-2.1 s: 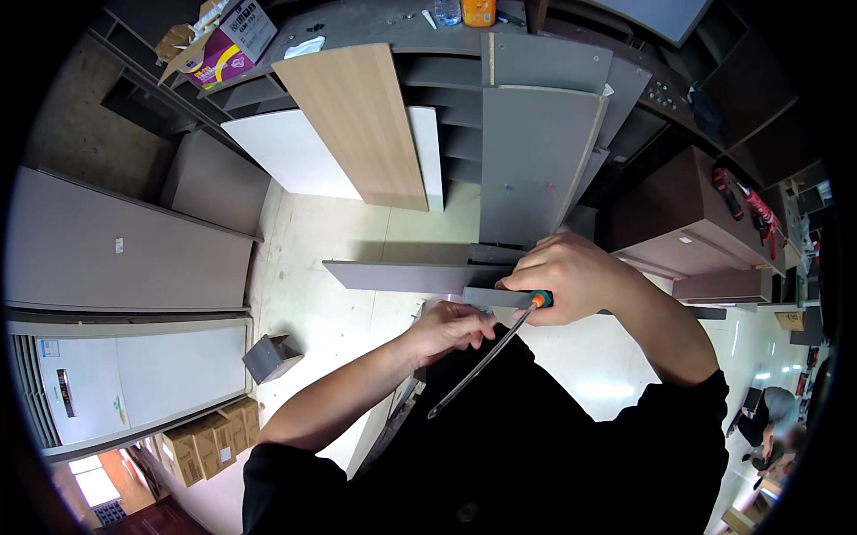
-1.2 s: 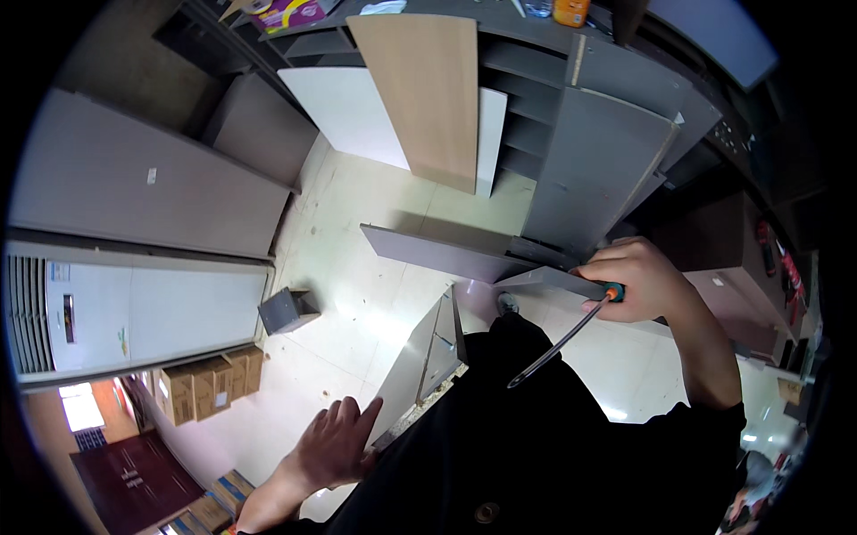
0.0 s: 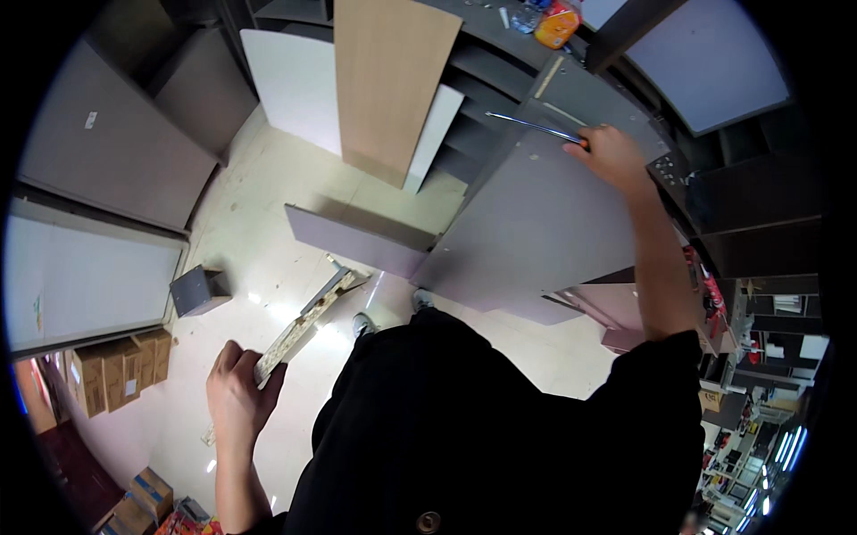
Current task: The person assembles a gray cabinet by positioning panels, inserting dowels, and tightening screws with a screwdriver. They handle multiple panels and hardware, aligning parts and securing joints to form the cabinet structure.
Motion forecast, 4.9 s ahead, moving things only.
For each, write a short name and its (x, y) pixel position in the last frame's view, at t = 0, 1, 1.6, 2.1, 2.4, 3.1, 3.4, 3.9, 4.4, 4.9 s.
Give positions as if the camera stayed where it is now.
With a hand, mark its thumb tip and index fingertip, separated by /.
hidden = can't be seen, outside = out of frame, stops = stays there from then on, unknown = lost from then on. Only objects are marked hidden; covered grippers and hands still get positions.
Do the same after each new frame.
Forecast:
screwdriver with green and orange handle: (560, 134) (545, 88) (402, 220) (292, 157) (302, 149) (323, 160) (442, 271) (493, 369) (455, 282) (418, 216)
large plain gray panel: (542, 227) (532, 201) (491, 214) stops
grooved gray panel with raw chipboard edge: (301, 328) (326, 327) (282, 348) (244, 298) (256, 291) (255, 297) (250, 314) (239, 309) (258, 338) (299, 338)
left hand: (276, 371)/(258, 366) (286, 385)/(270, 382) (269, 362)/(245, 355) (191, 244)/(189, 259) (191, 235)/(190, 247) (193, 256)/(196, 280) (202, 264)/(207, 288) (198, 264)/(198, 293) (242, 322)/(233, 336) (233, 424)/(226, 425)
right hand: (569, 147)/(588, 145) (556, 104)/(564, 94) (389, 241)/(371, 231) (268, 171)/(271, 172) (275, 163)/(276, 162) (298, 180)/(300, 176) (435, 283)/(441, 284) (487, 376)/(489, 371) (438, 306)/(437, 294) (401, 238)/(395, 228)

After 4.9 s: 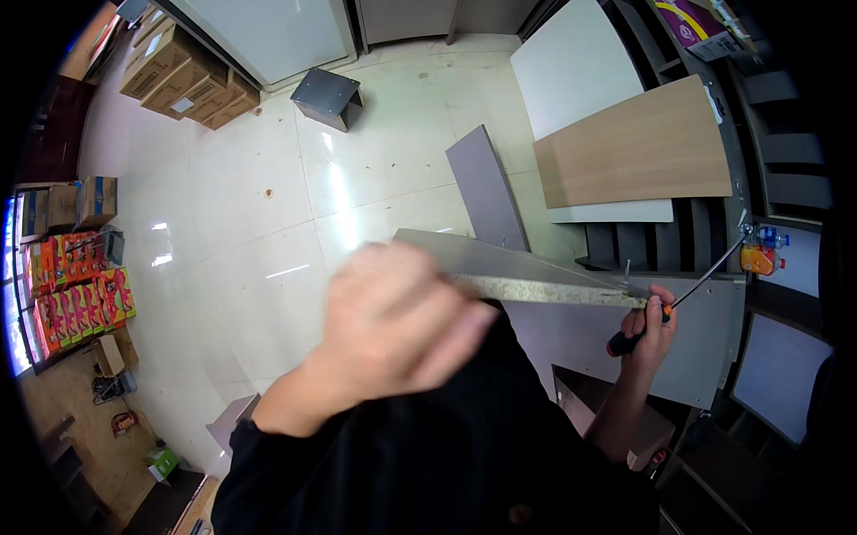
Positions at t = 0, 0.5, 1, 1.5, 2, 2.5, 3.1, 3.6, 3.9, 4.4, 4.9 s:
screwdriver with green and orange handle: (678, 301) (665, 338) (648, 351) (653, 347) (641, 355) (586, 368) (542, 375) (526, 371) (539, 335) (536, 289) (554, 291)
grooved gray panel with raw chipboard edge: (516, 267) (488, 298) (515, 299) (516, 303) (510, 308) (497, 294) (510, 290) (517, 270) (541, 250) (529, 233) (522, 264)
left hand: (465, 304)/(457, 298) (394, 331)/(395, 331) (374, 348)/(378, 348) (375, 351)/(380, 351) (376, 342)/(385, 336) (392, 368)/(395, 336) (421, 340)/(393, 297) (426, 282)/(416, 248) (486, 253)/(458, 223) (490, 221)/(466, 190) (510, 271)/(481, 240)
right hand: (657, 298)/(653, 286) (634, 357)/(632, 342) (624, 376)/(613, 340) (624, 376)/(614, 332) (629, 372)/(607, 342) (504, 411)/(507, 412) (532, 371)/(535, 368) (513, 379)/(517, 382) (525, 346)/(536, 350) (520, 297)/(534, 299) (516, 285)/(532, 292)

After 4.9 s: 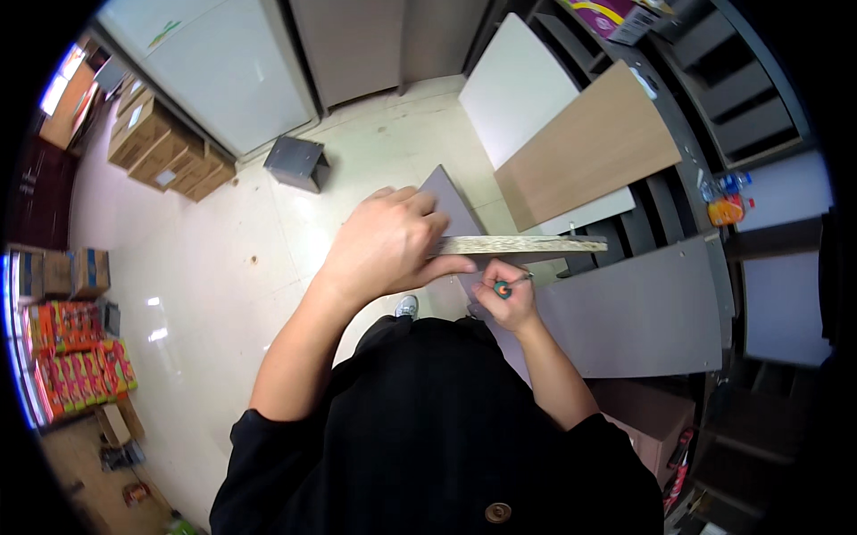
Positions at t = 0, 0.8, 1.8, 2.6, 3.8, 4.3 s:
screwdriver with green and orange handle: (512, 282) (612, 232) (620, 259) (623, 265) (653, 332) (651, 320)
grooved gray panel with raw chipboard edge: (462, 251) (456, 236) (430, 265) (431, 260) (439, 307) (435, 302)
left hand: (453, 260)/(422, 238) (386, 250)/(361, 220) (350, 285)/(336, 288) (336, 269)/(334, 274) (361, 335)/(334, 350) (364, 322)/(338, 343)
right hand: (475, 285)/(491, 288) (583, 236)/(590, 210) (584, 266)/(608, 238) (585, 264)/(608, 246) (618, 321)/(623, 309) (613, 318)/(624, 300)

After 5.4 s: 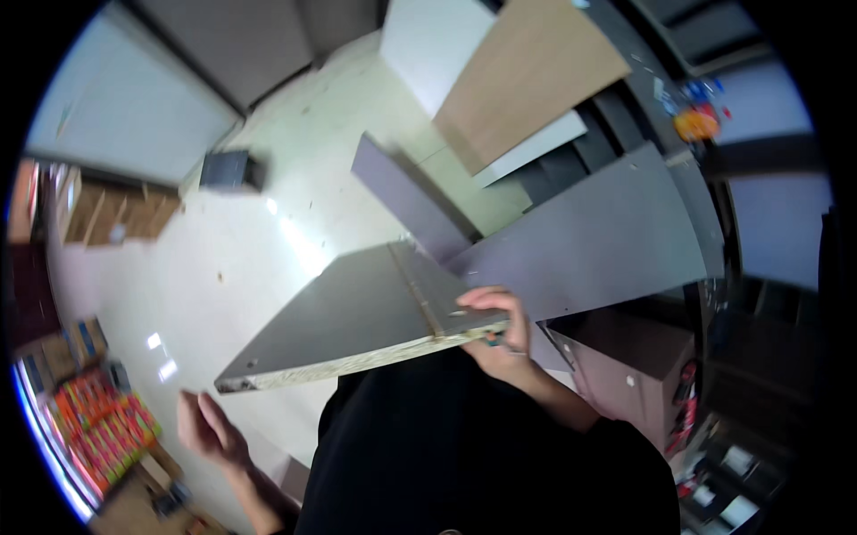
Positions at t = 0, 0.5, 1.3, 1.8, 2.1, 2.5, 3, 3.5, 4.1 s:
screwdriver with green and orange handle: (503, 345) (564, 276) (676, 182) (684, 220) (682, 277) (653, 380) (618, 404) (597, 349) (599, 345)
large plain gray panel: (589, 243) (589, 243) (580, 235) (578, 247) (575, 284) (556, 332) (551, 355) (545, 351) (538, 348)
grooved gray panel with raw chipboard edge: (368, 318) (401, 277) (387, 245) (368, 224) (367, 230) (371, 268) (368, 289) (378, 266) (371, 287)
left hand: (210, 394)/(215, 409) (327, 293)/(314, 269) (305, 256)/(278, 234) (326, 199)/(292, 182) (347, 204)/(297, 198) (378, 271)/(333, 258) (386, 286)/(339, 275) (380, 271)/(330, 263) (378, 291)/(336, 280)
right hand: (453, 337)/(476, 307) (559, 261)/(569, 236) (670, 195)/(670, 194) (672, 226)/(679, 227) (664, 284)/(676, 287) (624, 388)/(641, 386) (606, 428)/(624, 419) (588, 398)/(601, 366) (591, 400)/(597, 365)

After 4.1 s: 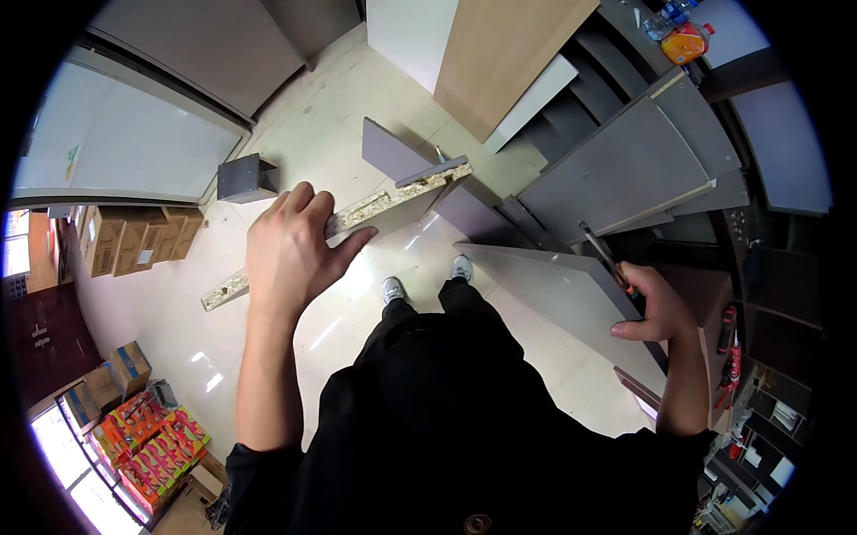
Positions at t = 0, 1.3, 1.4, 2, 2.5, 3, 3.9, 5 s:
screwdriver with green and orange handle: (616, 270) (609, 308) (620, 311) (598, 363) (602, 353) hidden hidden hidden
large plain gray panel: (562, 294) (554, 298) (554, 287) (535, 295) (538, 293) (577, 285) (576, 269) (591, 312)
grooved gray panel with raw chipboard edge: (355, 227) (346, 244) (345, 241) (351, 256) (350, 252) (311, 258) (310, 280) (376, 180)
left hand: (364, 231)/(319, 224) (247, 192)/(266, 236) (248, 193)/(271, 239) (231, 278)/(259, 308) (228, 263)/(255, 297) (256, 307)/(278, 334) (266, 278)/(269, 312) (394, 91)/(375, 101)
right hand: (616, 334)/(619, 294) (608, 353)/(623, 320) (612, 353)/(626, 321) (594, 380)/(618, 346) (608, 373)/(629, 339) (688, 323)/(694, 263) (658, 253)/(663, 228) (613, 256)/(647, 245)

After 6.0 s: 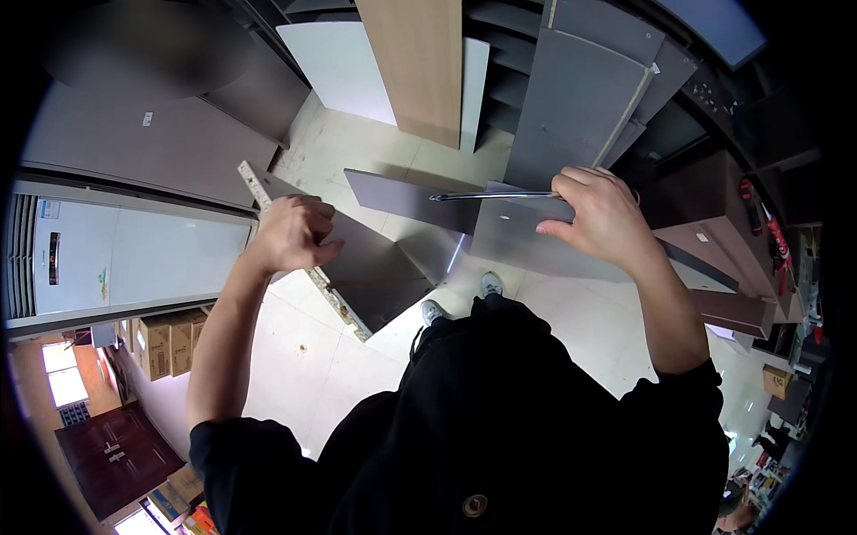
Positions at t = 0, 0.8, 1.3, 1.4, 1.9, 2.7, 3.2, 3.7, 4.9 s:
screwdriver with green and orange handle: hidden (566, 328) (524, 339) (514, 337) (463, 342) (470, 331) (466, 320) (493, 329) (477, 309)
large plain gray panel: (556, 238) (525, 304) (484, 315) (474, 317) (431, 326) (429, 330) (425, 324) (453, 328) (427, 330)
grooved gray panel with raw chipboard edge: (348, 261) (336, 256) (338, 265) (332, 261) (328, 275) (315, 294) (337, 292) (326, 286) (277, 332)
left hand: (333, 243)/(304, 241) (359, 215)/(339, 226) (306, 188)/(279, 173) (300, 209)/(266, 193) (288, 226)/(285, 222) (280, 247)/(282, 241) (289, 240)/(286, 235) (286, 236)/(285, 233) (207, 316)/(202, 308)
right hand: (550, 229)/(568, 204) (559, 329)/(567, 303) (514, 339)/(514, 309) (506, 338)/(503, 308) (455, 339)/(451, 314) (457, 340)/(452, 311) (455, 330)/(447, 309) (477, 337)/(475, 312) (470, 322)/(458, 308)

